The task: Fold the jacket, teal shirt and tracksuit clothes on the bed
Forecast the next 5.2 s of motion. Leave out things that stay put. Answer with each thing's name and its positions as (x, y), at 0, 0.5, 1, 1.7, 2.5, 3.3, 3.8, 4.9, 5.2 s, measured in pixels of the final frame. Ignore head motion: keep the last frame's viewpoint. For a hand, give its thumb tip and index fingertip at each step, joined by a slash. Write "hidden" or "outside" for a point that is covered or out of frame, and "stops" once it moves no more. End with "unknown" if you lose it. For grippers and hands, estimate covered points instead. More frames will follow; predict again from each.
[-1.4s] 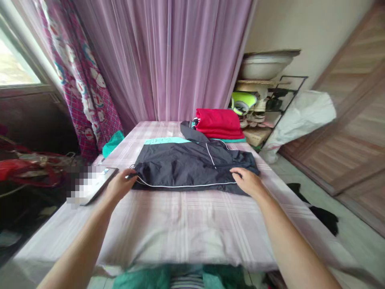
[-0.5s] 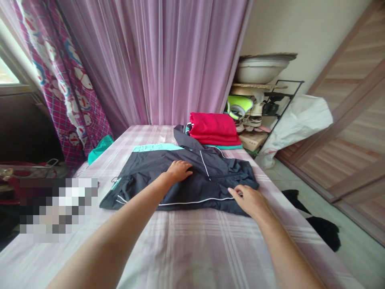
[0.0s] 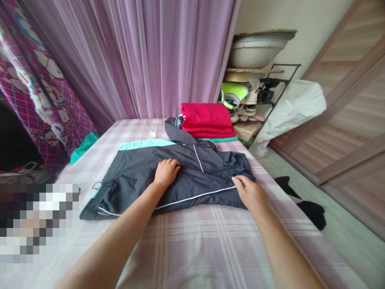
left hand: (179, 167)/(178, 166) (184, 197)/(184, 179) (184, 198)/(183, 179) (171, 200)/(171, 181) (121, 213)/(136, 205) (122, 221)/(129, 208) (112, 200)/(114, 189) (133, 188)/(132, 177) (133, 188)/(132, 177)
right hand: (232, 179)/(232, 179) (226, 174)/(227, 174) (215, 178)/(213, 169) (217, 192)/(213, 179) (246, 196)/(234, 194) (239, 195)/(229, 191) (156, 185)/(155, 172) (215, 181)/(220, 185) (222, 181)/(224, 185)

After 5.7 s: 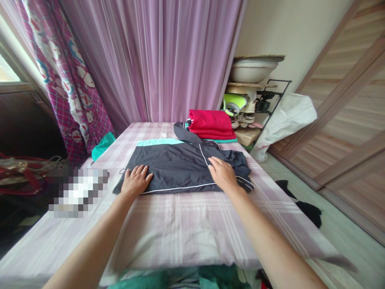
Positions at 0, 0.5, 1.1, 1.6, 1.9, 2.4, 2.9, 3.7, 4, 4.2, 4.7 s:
right hand: (209, 166)/(206, 160) (205, 182)/(204, 172) (181, 166)/(179, 160) (191, 173)/(189, 166) (226, 171)/(224, 173) (234, 180)/(227, 177) (235, 177)/(229, 177) (239, 177)/(231, 171) (206, 157)/(201, 147) (191, 169)/(191, 161) (219, 178)/(218, 171)

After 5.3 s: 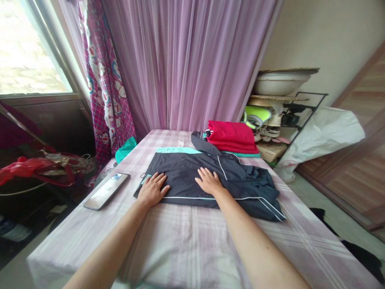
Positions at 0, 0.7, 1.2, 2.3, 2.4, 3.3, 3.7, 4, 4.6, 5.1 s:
dark navy jacket with teal panels and white piping: (205, 178) (205, 179) (206, 178) (206, 182) (204, 183) (199, 186) stops
left hand: (168, 186)/(167, 177) (160, 182)/(160, 177) (148, 185)/(141, 180) (140, 185)/(137, 182) (137, 187)/(132, 182) (190, 171)/(189, 167) (191, 174)/(189, 168) stops
right hand: (196, 176)/(196, 168) (239, 192)/(238, 186) (245, 193)/(242, 189) (275, 197)/(278, 189) (274, 199)/(273, 191) (226, 154)/(225, 154) (217, 156)/(219, 159) (221, 154)/(223, 156) (199, 151)/(195, 153) (202, 152)/(202, 154)

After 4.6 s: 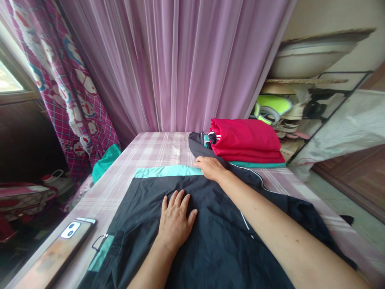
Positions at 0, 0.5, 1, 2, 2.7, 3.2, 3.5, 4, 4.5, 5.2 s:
left hand: (195, 210)/(190, 195) (196, 210)/(191, 195) (191, 204)/(190, 195) (139, 164)/(143, 170) (137, 176)/(137, 179) (132, 172)/(135, 170) (155, 178)/(156, 170) (141, 169)/(136, 167) (136, 173)/(134, 167) (138, 173)/(137, 168)
right hand: (202, 166)/(196, 167) (207, 166)/(207, 167) (205, 180)/(202, 174) (205, 180)/(202, 174) (205, 181)/(202, 174) (205, 181)/(202, 174) (205, 181)/(201, 174) (209, 177)/(207, 172) (215, 173)/(216, 165) (236, 173)/(238, 170)

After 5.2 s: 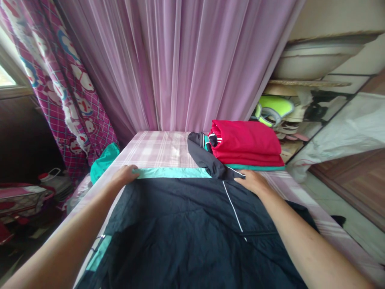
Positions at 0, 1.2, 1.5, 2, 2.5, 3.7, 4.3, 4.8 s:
dark navy jacket with teal panels and white piping: (199, 226) (198, 225) (199, 226) (202, 236) (207, 251) (205, 239) (208, 246) (208, 241)
left hand: (137, 173)/(136, 168) (160, 193)/(159, 180) (160, 193)/(159, 180) (143, 179)/(145, 178) (126, 221)/(127, 225) (145, 192)/(148, 182) (142, 199)/(143, 184) (190, 198)/(179, 182)
right hand: (236, 175)/(237, 172) (215, 161)/(213, 163) (217, 164)/(215, 163) (242, 201)/(236, 194) (255, 210)/(251, 210) (252, 190)/(246, 182) (217, 239)/(209, 234) outside

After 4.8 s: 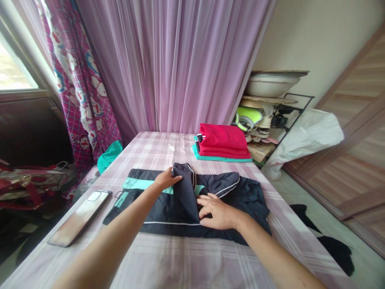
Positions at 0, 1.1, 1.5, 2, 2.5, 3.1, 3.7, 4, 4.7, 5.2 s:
dark navy jacket with teal panels and white piping: (191, 201) (192, 204) (193, 206) (193, 212) (192, 205) stops
left hand: (180, 177)/(173, 168) (145, 199)/(151, 190) (135, 174)/(139, 171) (123, 214)/(123, 209) unknown
right hand: (202, 224)/(199, 226) (228, 199)/(225, 200) (231, 192)/(225, 190) (237, 197)/(229, 196) (228, 180)/(223, 178) (223, 177)/(221, 178) (171, 184)/(174, 174) (209, 182)/(209, 175) (238, 179)/(232, 178) (229, 175)/(221, 169)

